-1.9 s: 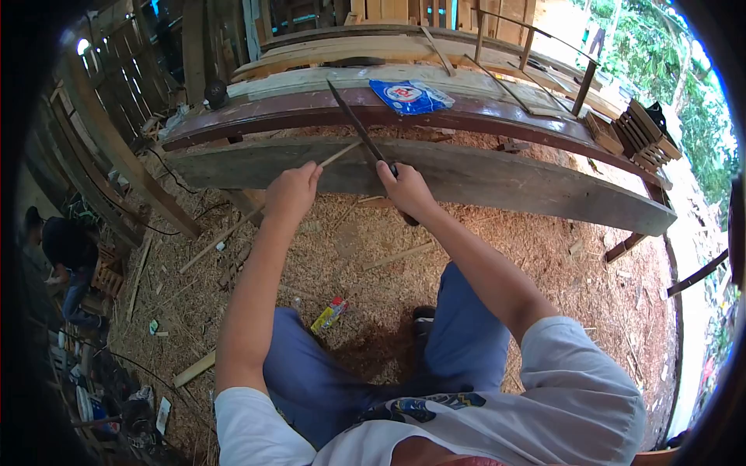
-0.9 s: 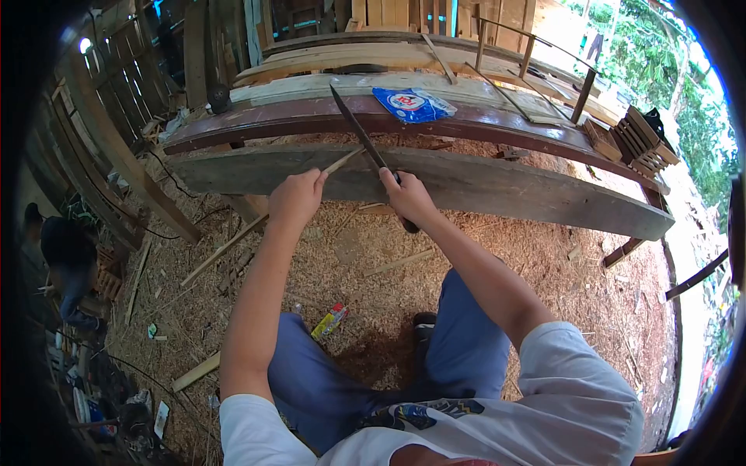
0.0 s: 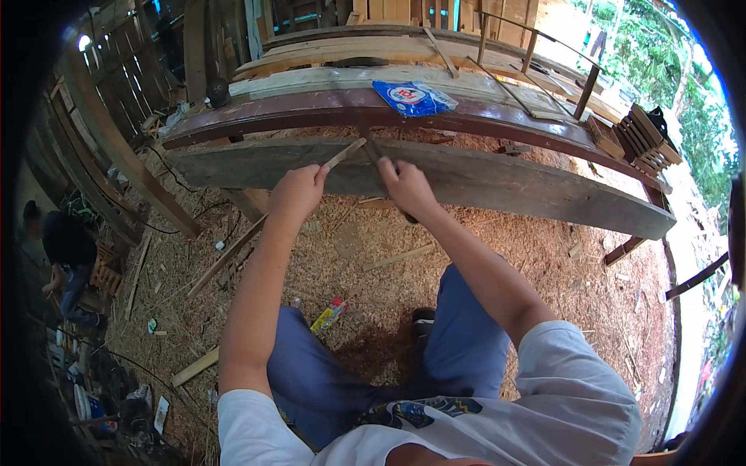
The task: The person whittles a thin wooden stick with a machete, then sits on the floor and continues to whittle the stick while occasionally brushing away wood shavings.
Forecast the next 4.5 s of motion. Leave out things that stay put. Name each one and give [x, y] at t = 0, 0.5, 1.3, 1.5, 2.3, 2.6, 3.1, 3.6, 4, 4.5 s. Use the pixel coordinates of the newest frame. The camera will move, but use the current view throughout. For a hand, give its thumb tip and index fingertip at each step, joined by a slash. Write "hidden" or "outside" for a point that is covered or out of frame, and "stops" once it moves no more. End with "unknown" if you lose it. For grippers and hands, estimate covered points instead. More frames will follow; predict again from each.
machete with dark handle: [372, 144] [387, 108] [377, 139] [369, 125] [379, 125] [378, 156] [384, 143] [383, 143] [384, 155] [381, 153]
long thin wooden stick: [332, 163] [333, 162] [321, 161] stops
left hand: [325, 166]/[316, 183] [323, 165]/[314, 182] [313, 167]/[298, 182] stops
right hand: [383, 157]/[391, 179] [392, 141]/[388, 160] [394, 160]/[399, 187] [392, 163]/[401, 188] [397, 168]/[397, 188] [394, 174]/[401, 201] [403, 167]/[407, 193] [402, 168]/[410, 198] [401, 174]/[408, 203] [399, 172]/[404, 202]

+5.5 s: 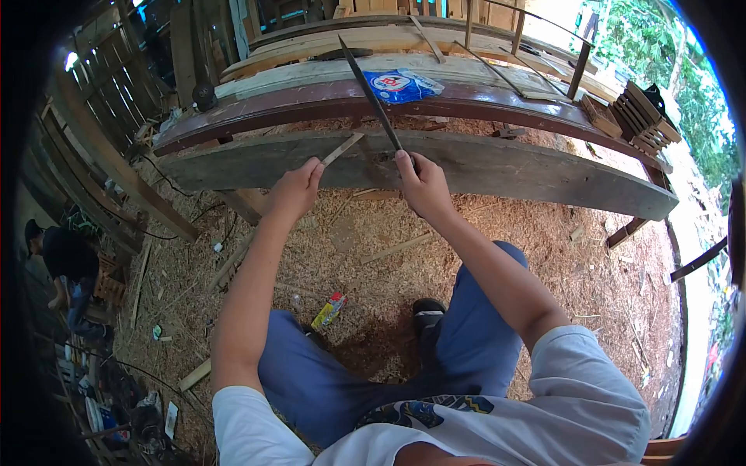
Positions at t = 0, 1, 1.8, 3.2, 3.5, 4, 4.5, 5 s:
machete with dark handle: [382, 119] [365, 134] [375, 103] [371, 121] [366, 134] [365, 133] [367, 125] [363, 132]
right hand: [397, 153]/[402, 176] [380, 158]/[393, 178] [390, 143]/[393, 162] [387, 146]/[392, 167] [381, 155]/[387, 178] stops

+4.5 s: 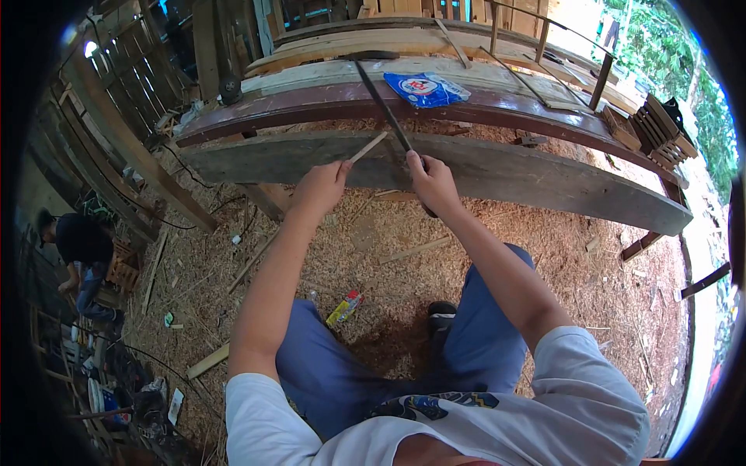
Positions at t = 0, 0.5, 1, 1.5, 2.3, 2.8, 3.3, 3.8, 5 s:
machete with dark handle: [395, 127] [391, 134] [393, 137] [398, 134] [402, 132] [399, 133] [395, 135] [393, 142] [393, 143]
left hand: [348, 160]/[340, 175] [348, 159]/[340, 178] [349, 160]/[340, 178] [350, 163]/[340, 181] [352, 163]/[351, 146] [349, 165]/[353, 153] [349, 161]/[341, 168] stops

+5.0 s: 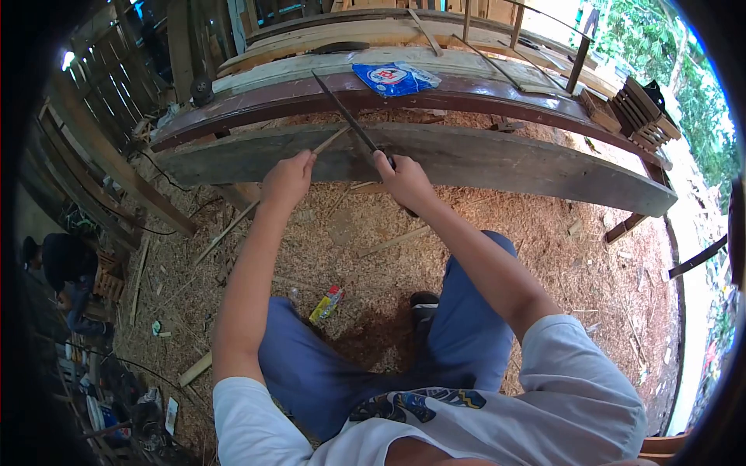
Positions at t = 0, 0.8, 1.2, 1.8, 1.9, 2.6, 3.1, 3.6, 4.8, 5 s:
machete with dark handle: [361, 134] [371, 107] [364, 133] [367, 108] [363, 127] [364, 129] [365, 119] [368, 109] [365, 127] [367, 129]
right hand: [376, 152]/[390, 178] [382, 139]/[386, 163] [381, 149]/[389, 176] [383, 137]/[388, 163] [377, 145]/[386, 167] [381, 145]/[388, 171] [381, 143]/[388, 165] [381, 139]/[385, 161] [379, 142]/[387, 170] [380, 143]/[387, 171]

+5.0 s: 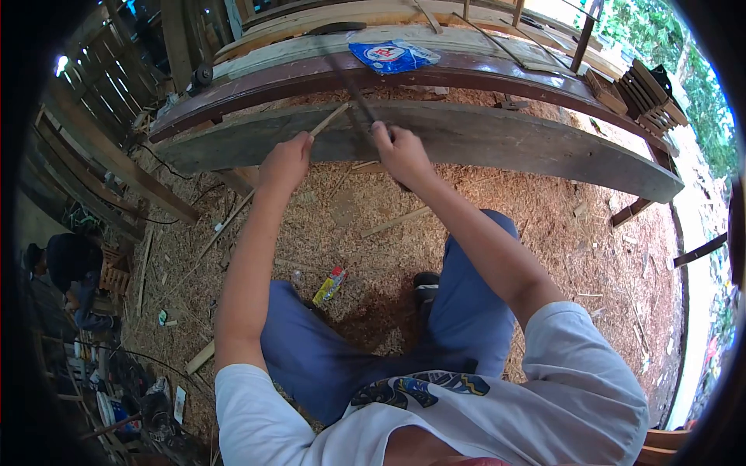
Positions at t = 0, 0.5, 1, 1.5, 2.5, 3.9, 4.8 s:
machete with dark handle: [364, 107] [359, 115] [358, 113] [359, 89] [358, 116] [353, 112] [353, 96]
left hand: [309, 137]/[305, 143] [311, 138]/[304, 147] [310, 139]/[304, 146] [308, 138]/[303, 146] [310, 140]/[305, 146] [310, 142]/[305, 148] [314, 139]/[313, 159]

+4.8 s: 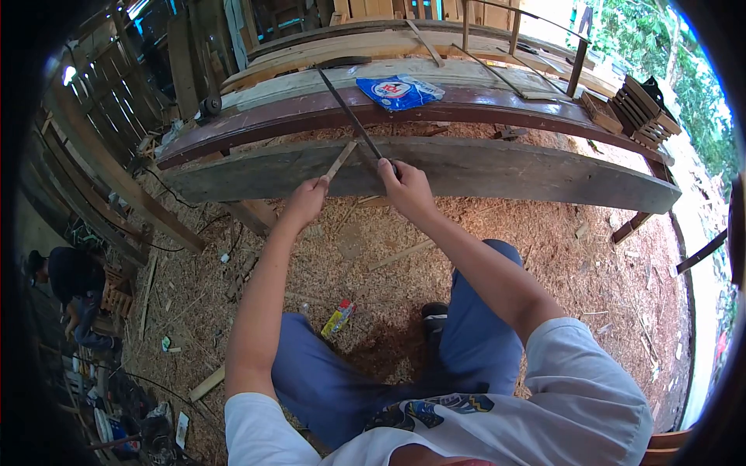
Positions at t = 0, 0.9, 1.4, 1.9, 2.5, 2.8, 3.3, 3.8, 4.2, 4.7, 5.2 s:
machete with dark handle: [364, 133] [364, 147] [363, 148] [358, 148] [366, 125] [361, 142] [370, 139] [373, 131] [375, 132] [382, 144] [378, 164]
right hand: [382, 160]/[392, 182] [381, 162]/[393, 184] [380, 163]/[395, 184] [375, 164]/[393, 184] [378, 152]/[391, 176] [376, 156]/[391, 183] [383, 155]/[395, 181] [389, 162]/[397, 187] [393, 168]/[400, 192] [397, 170]/[403, 195] [394, 181]/[400, 209]

